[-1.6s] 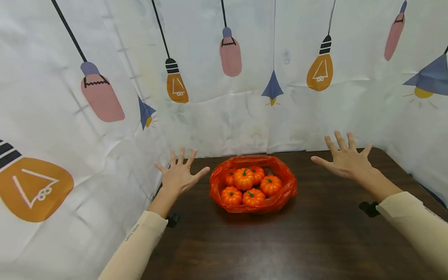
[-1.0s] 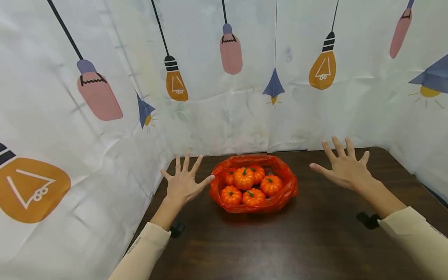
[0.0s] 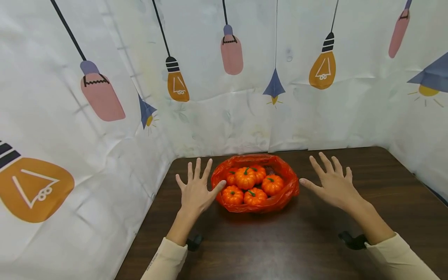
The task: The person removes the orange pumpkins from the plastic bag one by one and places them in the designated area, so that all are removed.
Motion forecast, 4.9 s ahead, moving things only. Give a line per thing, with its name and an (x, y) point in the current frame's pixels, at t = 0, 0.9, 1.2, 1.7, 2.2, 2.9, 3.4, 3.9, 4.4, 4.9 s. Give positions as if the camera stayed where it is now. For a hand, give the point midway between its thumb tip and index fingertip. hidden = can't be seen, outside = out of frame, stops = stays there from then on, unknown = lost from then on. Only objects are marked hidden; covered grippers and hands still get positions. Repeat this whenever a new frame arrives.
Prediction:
left hand: (210, 172) (212, 163) (211, 160) (212, 161) (214, 165) (213, 173) (212, 174) stops
right hand: (302, 169) (274, 169) (266, 168) (254, 168) (248, 170) (241, 171) (241, 173) (240, 177) (241, 176) (247, 173)

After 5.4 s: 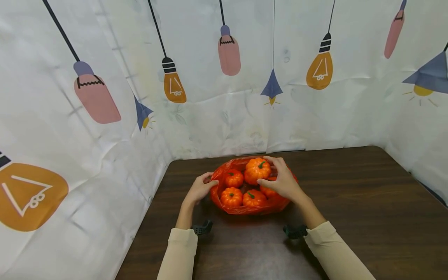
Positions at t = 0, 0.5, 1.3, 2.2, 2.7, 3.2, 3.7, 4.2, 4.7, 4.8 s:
small orange pumpkin: (258, 170) (270, 164) (291, 157) (305, 165) (305, 171) (302, 168) (298, 164) stops
right hand: (254, 170) (267, 163) (289, 156) (304, 164) (302, 169) (300, 166) (296, 163) stops

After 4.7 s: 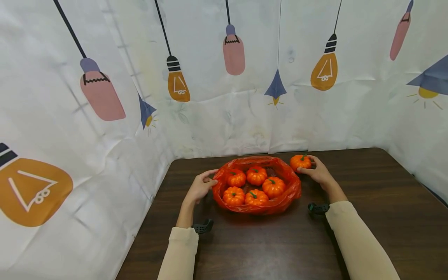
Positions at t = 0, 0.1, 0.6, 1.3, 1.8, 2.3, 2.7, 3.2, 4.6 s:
right hand: (299, 162) (298, 162) (299, 162) (308, 165) (308, 163) (290, 158) (272, 168) (269, 176) (269, 186)

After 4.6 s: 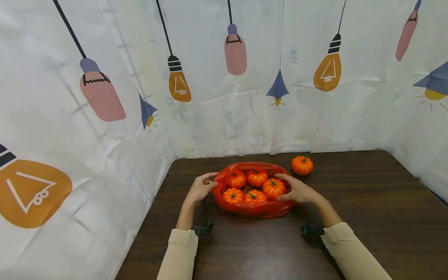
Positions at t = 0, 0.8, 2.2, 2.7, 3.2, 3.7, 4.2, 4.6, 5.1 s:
small orange pumpkin: (274, 189) (275, 188) (289, 172) (299, 167) (306, 164) (318, 161) (324, 159) (327, 163) (329, 167)
right hand: (270, 188) (271, 187) (287, 170) (297, 166) (306, 163) (317, 159) (323, 158) (326, 161) (328, 166)

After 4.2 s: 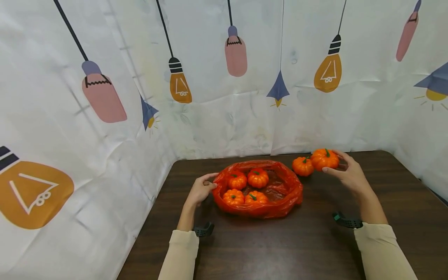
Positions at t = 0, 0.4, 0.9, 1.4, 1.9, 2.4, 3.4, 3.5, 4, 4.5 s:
small orange pumpkin: (325, 160) (328, 163) (330, 168) (330, 172) (328, 172) (328, 170) (326, 166) stops
right hand: (324, 158) (327, 162) (329, 166) (328, 169) (327, 170) (327, 168) (325, 164) stops

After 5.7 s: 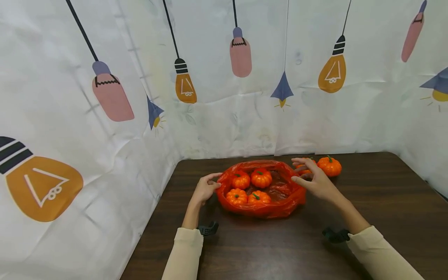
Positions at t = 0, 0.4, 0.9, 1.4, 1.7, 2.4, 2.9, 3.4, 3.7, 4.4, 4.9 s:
small orange pumpkin: (259, 199) (259, 199) (259, 199) (259, 199) (259, 199) (259, 199) (259, 200) (259, 198) (261, 196) (268, 191) (278, 188)
right hand: (288, 169) (268, 184) (257, 191) (256, 195) (256, 197) (255, 199) (255, 199) (254, 197) (256, 195) (263, 189) (274, 187)

